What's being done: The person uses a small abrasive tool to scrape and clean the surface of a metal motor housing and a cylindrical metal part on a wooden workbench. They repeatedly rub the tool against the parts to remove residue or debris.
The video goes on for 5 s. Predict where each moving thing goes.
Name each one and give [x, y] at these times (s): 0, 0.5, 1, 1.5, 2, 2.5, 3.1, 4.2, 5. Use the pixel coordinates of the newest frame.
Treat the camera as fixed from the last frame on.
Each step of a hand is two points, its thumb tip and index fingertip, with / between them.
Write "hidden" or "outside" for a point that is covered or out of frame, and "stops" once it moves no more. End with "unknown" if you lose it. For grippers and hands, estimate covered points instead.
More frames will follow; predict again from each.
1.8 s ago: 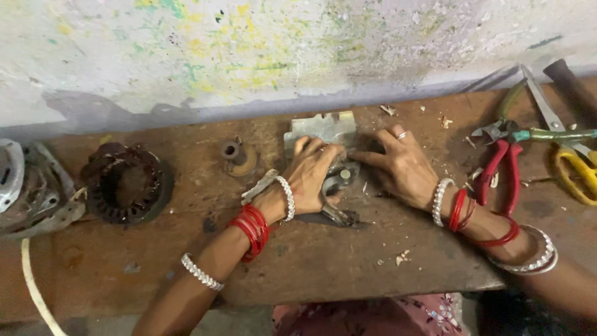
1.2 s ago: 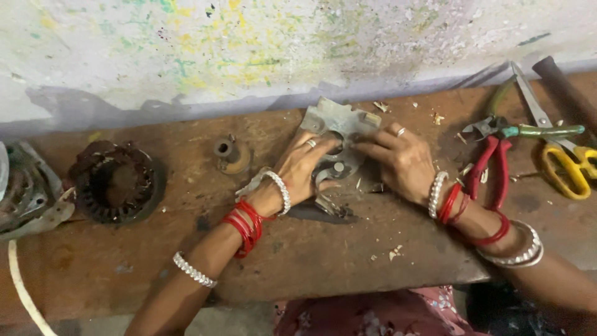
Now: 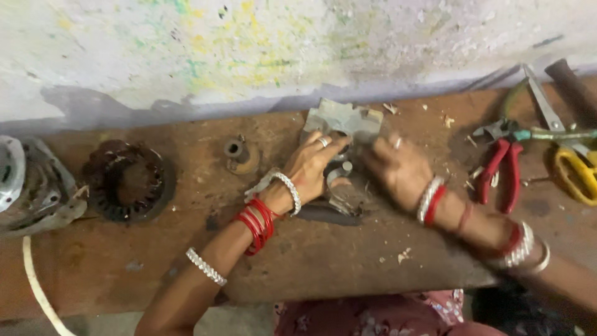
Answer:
folded brown sandpaper: [368, 158] [369, 139] [371, 133] [381, 128] [378, 125] [366, 133] [381, 146] [369, 146] [365, 156]
left hand: [348, 184]/[349, 137] [350, 185]/[351, 144] [352, 187]/[350, 153] [351, 188]/[355, 157] [350, 188]/[351, 157] [352, 187]/[348, 155] [352, 185]/[349, 154] [349, 187]/[350, 158] [351, 186]/[345, 158]
right hand: [378, 166]/[360, 149] [395, 159]/[364, 138] [391, 139]/[375, 128] [397, 137]/[372, 121] [402, 135]/[374, 124] [388, 141]/[356, 129] [409, 160]/[370, 146] [387, 181]/[371, 149] [379, 179]/[362, 155]

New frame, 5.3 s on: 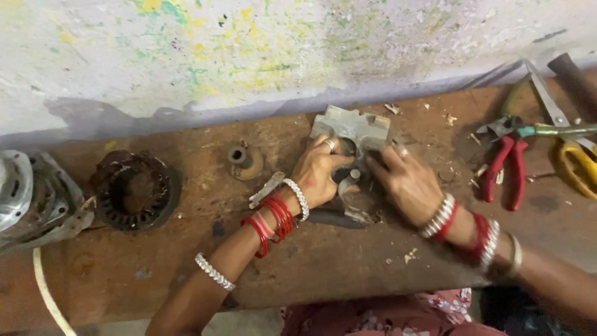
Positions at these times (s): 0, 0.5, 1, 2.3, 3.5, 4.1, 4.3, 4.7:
folded brown sandpaper: [372, 159] [365, 154] [370, 161] [376, 129] [361, 138] [395, 141] [369, 141] [371, 143]
right hand: [381, 171]/[366, 150] [376, 183]/[365, 159] [390, 179]/[363, 155] [389, 150]/[374, 135] [377, 149]/[355, 134] [406, 159]/[408, 152] [394, 154]/[365, 138] [395, 159]/[366, 142]

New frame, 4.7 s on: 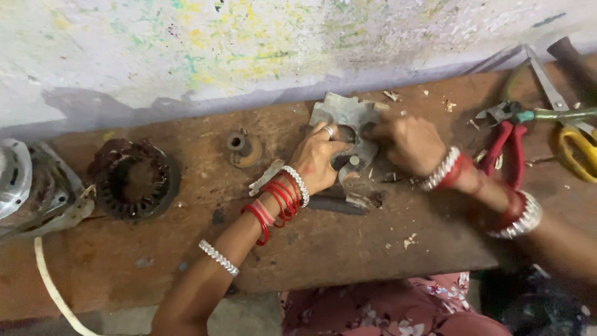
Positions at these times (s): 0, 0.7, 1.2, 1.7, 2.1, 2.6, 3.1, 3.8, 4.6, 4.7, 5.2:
folded brown sandpaper: [371, 131] [391, 95] [413, 95] [376, 127] [394, 115] [384, 120] [371, 130] [373, 131] [393, 125] [387, 123] [376, 130]
right hand: [395, 146]/[367, 129] [403, 106]/[405, 93] [424, 93]/[420, 90] [390, 125]/[382, 118] [400, 132]/[387, 125] [394, 123]/[378, 113] [380, 135]/[368, 127] [395, 130]/[378, 116] [405, 141]/[394, 130] [389, 125]/[378, 111] [392, 127]/[377, 120]

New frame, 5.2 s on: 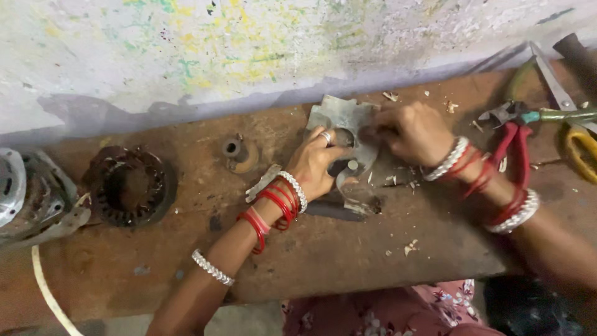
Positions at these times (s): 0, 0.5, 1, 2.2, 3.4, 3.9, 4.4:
folded brown sandpaper: [375, 133] [388, 131] [378, 127] [391, 125] [372, 134] [388, 128] [375, 137]
left hand: [355, 183]/[354, 152] [354, 182]/[350, 152] [352, 179]/[349, 150] [353, 182]/[351, 154] [355, 183]/[349, 154] [341, 171]/[349, 152] [355, 184]/[350, 153]
right hand: [392, 131]/[376, 123] [392, 133]/[379, 129] [380, 124]/[373, 115] [394, 138]/[380, 125] [399, 142]/[372, 124] [385, 135]/[379, 126] [386, 135]/[372, 125]

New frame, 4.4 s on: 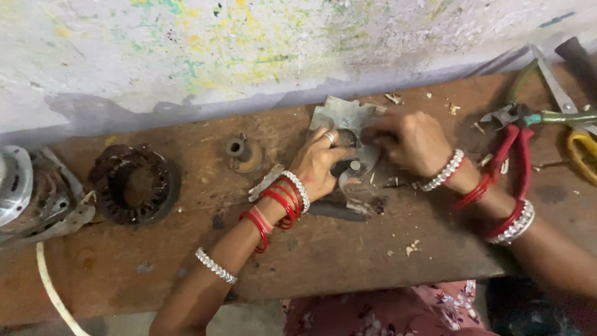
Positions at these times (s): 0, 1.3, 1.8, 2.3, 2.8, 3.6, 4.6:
folded brown sandpaper: [377, 137] [387, 128] [436, 90] [373, 132] [384, 131] [384, 141] [394, 132]
left hand: [356, 184]/[352, 153] [351, 175]/[351, 153] [336, 170]/[352, 152] [348, 176]/[347, 154] [354, 184]/[345, 154] [354, 188]/[360, 164] [345, 182]/[352, 133]
right hand: [387, 135]/[374, 126] [389, 126]/[380, 118] [435, 91]/[438, 81] [379, 138]/[370, 128] [382, 136]/[373, 126] [384, 143]/[374, 133] [384, 136]/[380, 124]

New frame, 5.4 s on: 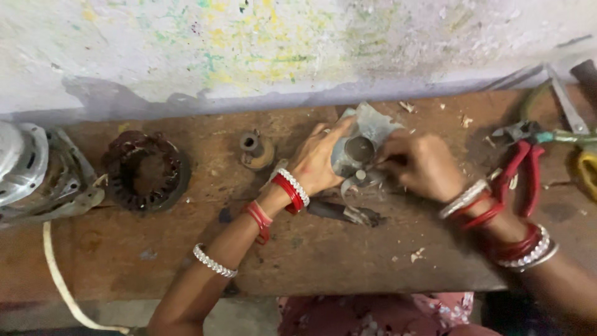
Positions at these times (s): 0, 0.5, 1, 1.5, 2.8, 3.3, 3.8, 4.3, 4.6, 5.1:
gray metal housing plate with curved arm: [363, 148] [363, 147] [361, 148] [361, 148] [350, 167] [343, 167] [350, 159] [345, 154] stops
folded brown sandpaper: [388, 161] [376, 160] [419, 121] [420, 124] [393, 144] [391, 143] [384, 114] [389, 152] [375, 202] [409, 138]
rusty cylindrical metal hub: [256, 149] [256, 149] [255, 149] [255, 149] [337, 161] [337, 165] [344, 154] [347, 151] stops
left hand: [355, 180]/[352, 115] [352, 179]/[357, 119] [304, 155]/[303, 108] [264, 156]/[245, 144] [349, 164]/[335, 150] [325, 194]/[333, 131] [343, 178]/[346, 131] [323, 136]/[320, 110] [317, 133]/[318, 114] [314, 148]/[309, 138]
right hand: [379, 165]/[379, 160] [371, 162]/[369, 154] [404, 135]/[416, 107] [411, 134]/[420, 115] [381, 152]/[391, 140] [381, 154]/[386, 132] [375, 127]/[385, 110] [380, 168]/[386, 156] [389, 225]/[384, 200] [418, 143]/[409, 138]

